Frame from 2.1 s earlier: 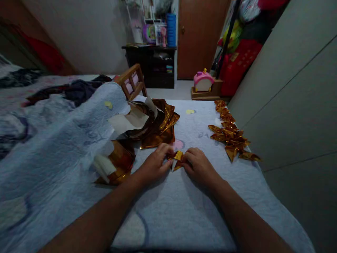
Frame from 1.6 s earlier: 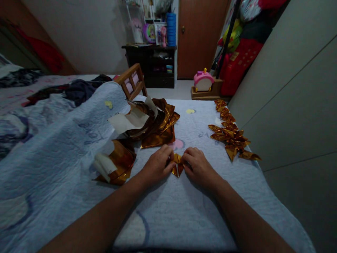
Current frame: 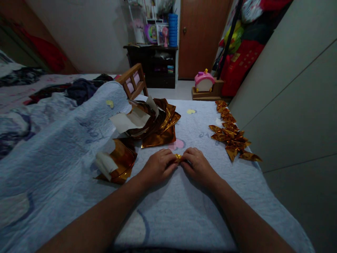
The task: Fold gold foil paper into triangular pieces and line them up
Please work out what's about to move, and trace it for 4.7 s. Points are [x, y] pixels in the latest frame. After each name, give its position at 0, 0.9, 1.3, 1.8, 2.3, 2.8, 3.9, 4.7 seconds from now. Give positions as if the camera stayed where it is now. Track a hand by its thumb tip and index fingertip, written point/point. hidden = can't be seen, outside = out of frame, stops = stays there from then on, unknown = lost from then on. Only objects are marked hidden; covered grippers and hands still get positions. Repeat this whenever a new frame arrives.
left hand: [177, 164]/[177, 164] [177, 160]/[175, 163] [176, 159]/[173, 163] [176, 159]/[174, 164] [174, 159]/[170, 163] [174, 159]/[170, 164] [174, 159]/[171, 164] [175, 159]/[174, 161]

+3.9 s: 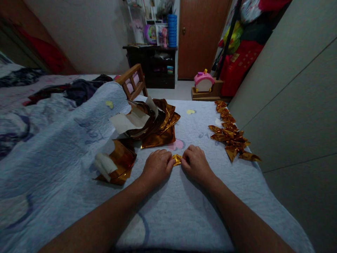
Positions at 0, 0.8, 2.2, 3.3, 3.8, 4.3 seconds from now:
right hand: [182, 158]/[183, 162] [181, 159]/[182, 159] [181, 161]/[177, 162] [179, 160]/[184, 152] [186, 160]/[187, 150] [185, 162]/[182, 159]

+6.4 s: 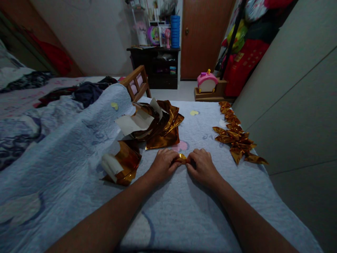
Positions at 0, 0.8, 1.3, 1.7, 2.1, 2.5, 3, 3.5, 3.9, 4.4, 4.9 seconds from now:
left hand: [180, 163]/[179, 163] [173, 168]/[177, 167] [177, 164]/[179, 165] [177, 161]/[175, 162] [177, 160]/[175, 161] [177, 158]/[176, 154] [180, 161]/[181, 161] [180, 160]/[181, 161] [179, 160]/[180, 161] [178, 161]/[179, 153] [178, 161]/[182, 152]
right hand: [189, 163]/[188, 164] [190, 165]/[185, 164] [188, 164]/[184, 165] [186, 160]/[186, 163] [186, 159]/[187, 162] [188, 158]/[187, 159] [184, 159]/[187, 159] [189, 158]/[187, 148] [196, 156]/[194, 150] [189, 162]/[189, 158] [190, 163]/[188, 162]

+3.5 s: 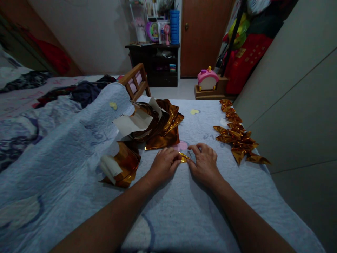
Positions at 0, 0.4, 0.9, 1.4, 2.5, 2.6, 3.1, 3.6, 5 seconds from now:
left hand: [180, 161]/[181, 161] [179, 160]/[180, 162] [178, 162]/[180, 154] [178, 162]/[182, 153] [179, 161]/[183, 161] [178, 160]/[183, 159] [177, 159]/[184, 157] [180, 163]/[186, 155] [183, 164]/[182, 155]
right hand: [189, 158]/[187, 149] [197, 156]/[195, 150] [190, 162]/[189, 159] [190, 164]/[188, 163] [190, 160]/[186, 163] [189, 162]/[187, 162] [188, 161]/[185, 157] stops

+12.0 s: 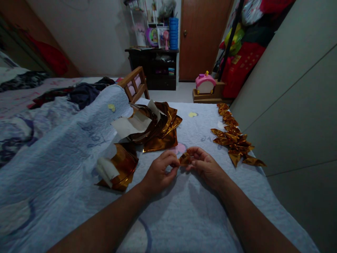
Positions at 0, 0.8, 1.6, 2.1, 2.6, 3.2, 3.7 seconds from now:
small folded gold foil piece: [185, 159] [186, 161] [232, 138] [236, 139] hidden hidden hidden
left hand: [177, 167]/[180, 169] [175, 164]/[181, 167] [176, 167]/[183, 166] [177, 168]/[184, 168] [177, 168]/[184, 168] [172, 161]/[177, 161] [154, 154]/[155, 156]
right hand: [190, 164]/[188, 153] [192, 158]/[193, 159] [235, 139]/[240, 139] [238, 139]/[243, 138] [209, 145]/[207, 145] [194, 153]/[192, 155] [195, 155]/[192, 156]

